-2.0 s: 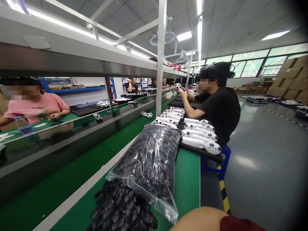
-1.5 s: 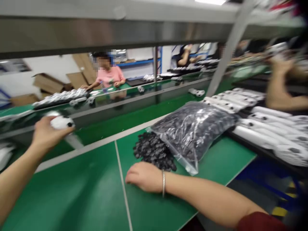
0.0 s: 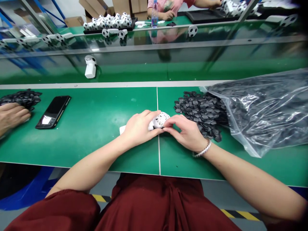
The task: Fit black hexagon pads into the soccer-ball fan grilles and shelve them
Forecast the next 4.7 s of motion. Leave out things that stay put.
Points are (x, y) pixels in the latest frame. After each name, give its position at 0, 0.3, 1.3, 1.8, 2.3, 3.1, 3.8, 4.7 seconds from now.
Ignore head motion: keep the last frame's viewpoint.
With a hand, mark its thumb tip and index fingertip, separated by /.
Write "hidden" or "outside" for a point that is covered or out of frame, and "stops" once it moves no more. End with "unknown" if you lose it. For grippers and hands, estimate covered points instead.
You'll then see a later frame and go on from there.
small black hexagon pad: (163, 128) (163, 127) (162, 127) (155, 127) (153, 125) stops
left hand: (162, 130)/(160, 112) (162, 129)/(160, 112) (161, 129)/(161, 113) (147, 123)/(159, 113) (145, 120)/(159, 112) (158, 133)/(163, 112) (163, 130)/(162, 112) (162, 129)/(162, 114)
right hand: (165, 129)/(165, 129) (166, 128)/(167, 123) (165, 127)/(165, 114) (183, 126)/(184, 126) (183, 125)/(182, 124) (180, 122)/(176, 120) (166, 128)/(168, 128) (164, 127)/(168, 117)

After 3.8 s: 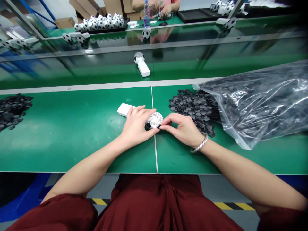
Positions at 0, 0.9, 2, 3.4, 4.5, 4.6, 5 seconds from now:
white soccer-ball handheld fan: (147, 118) (148, 117) (150, 116) (151, 117) (147, 113) stops
left hand: (158, 129)/(157, 112) (157, 127)/(157, 113) (157, 133)/(161, 114) (160, 134)/(162, 121) (152, 130)/(150, 114) (148, 130)/(150, 115) (147, 130)/(148, 115)
right hand: (161, 126)/(163, 127) (159, 126)/(162, 116) (181, 120)/(181, 119) (162, 130)/(163, 131) (179, 118)/(180, 118) (179, 121)/(179, 120) (178, 123)/(179, 127)

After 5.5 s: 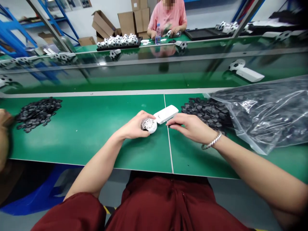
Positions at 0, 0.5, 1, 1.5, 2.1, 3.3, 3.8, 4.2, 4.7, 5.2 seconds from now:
white soccer-ball handheld fan: (157, 120) (156, 120) (157, 120) (156, 121) (156, 121) (148, 113) (152, 117) (154, 117) stops
left hand: (148, 133)/(156, 119) (150, 135)/(154, 119) (155, 133)/(156, 120) (154, 132)/(155, 121) (148, 135)/(152, 113) (153, 131)/(151, 110) (156, 133)/(154, 114) (157, 133)/(156, 114) (158, 132)/(158, 115) (160, 133)/(159, 114)
right hand: (172, 125)/(166, 126) (159, 128)/(155, 129) (155, 129)/(154, 129) (153, 128)/(157, 123) (176, 121)/(178, 121) unknown

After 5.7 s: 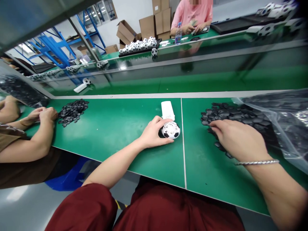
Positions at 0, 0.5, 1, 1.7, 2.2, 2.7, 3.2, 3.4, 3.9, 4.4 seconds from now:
white soccer-ball handheld fan: (169, 122) (170, 122) (170, 121) (156, 108) (148, 109) (150, 109) (153, 110) (159, 112) (173, 123) (175, 127)
left hand: (173, 142)/(173, 121) (174, 142)/(173, 122) (172, 142)/(177, 123) (160, 118)/(152, 105) (135, 104)/(139, 107) (139, 107)/(141, 108) (138, 107)/(144, 108) (141, 108)/(149, 108) (151, 114)/(162, 116) (153, 115)/(165, 119)
right hand: (213, 127)/(210, 127) (204, 129)/(201, 128) (201, 131)/(198, 131) (198, 133)/(196, 132) (195, 135)/(193, 133) (195, 135)/(193, 133) (195, 135)/(192, 133) (196, 132)/(197, 118) (207, 122)/(196, 115) (204, 123)/(193, 120)

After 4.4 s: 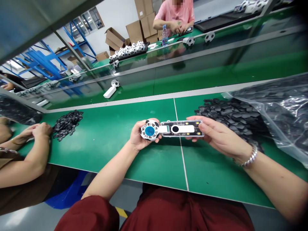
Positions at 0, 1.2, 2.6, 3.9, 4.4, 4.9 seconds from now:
white soccer-ball handheld fan: (169, 130) (168, 126) (166, 128) (174, 149) (182, 164) (174, 149)
left hand: (146, 121)/(159, 123) (151, 126)/(153, 119) (164, 134)/(163, 125) unknown
right hand: (196, 123)/(187, 121) (192, 137)/(179, 138) (177, 157)/(171, 138) (188, 152)/(184, 141) (189, 158)/(183, 153) (185, 153)/(180, 138)

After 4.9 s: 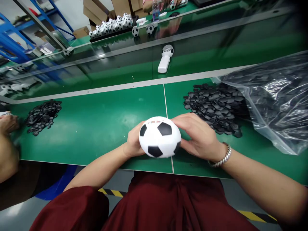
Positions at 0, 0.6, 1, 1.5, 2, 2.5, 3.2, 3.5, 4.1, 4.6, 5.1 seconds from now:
white soccer-ball handheld fan: (160, 137) (162, 124) (162, 123) (147, 131) (142, 134) (141, 132) (141, 131) (143, 115) (144, 115) (146, 115) (150, 111)
left hand: (159, 142)/(155, 128) (160, 134)/(152, 120) (161, 143)/(155, 122) (165, 148)/(157, 123) (166, 138)/(144, 122) (165, 134)/(144, 120) (163, 138)/(147, 118) (151, 124)/(145, 106) (151, 123)/(148, 105) (147, 120)/(149, 103) (147, 116)/(151, 104)
right hand: (170, 141)/(166, 126) (167, 130)/(164, 120) (169, 133)/(164, 122) (169, 132)/(167, 118) (165, 133)/(162, 111) (166, 132)/(163, 112) (167, 131)/(165, 113) (166, 133)/(165, 113) (166, 135)/(165, 113) (173, 120)/(164, 115) (173, 126)/(161, 115)

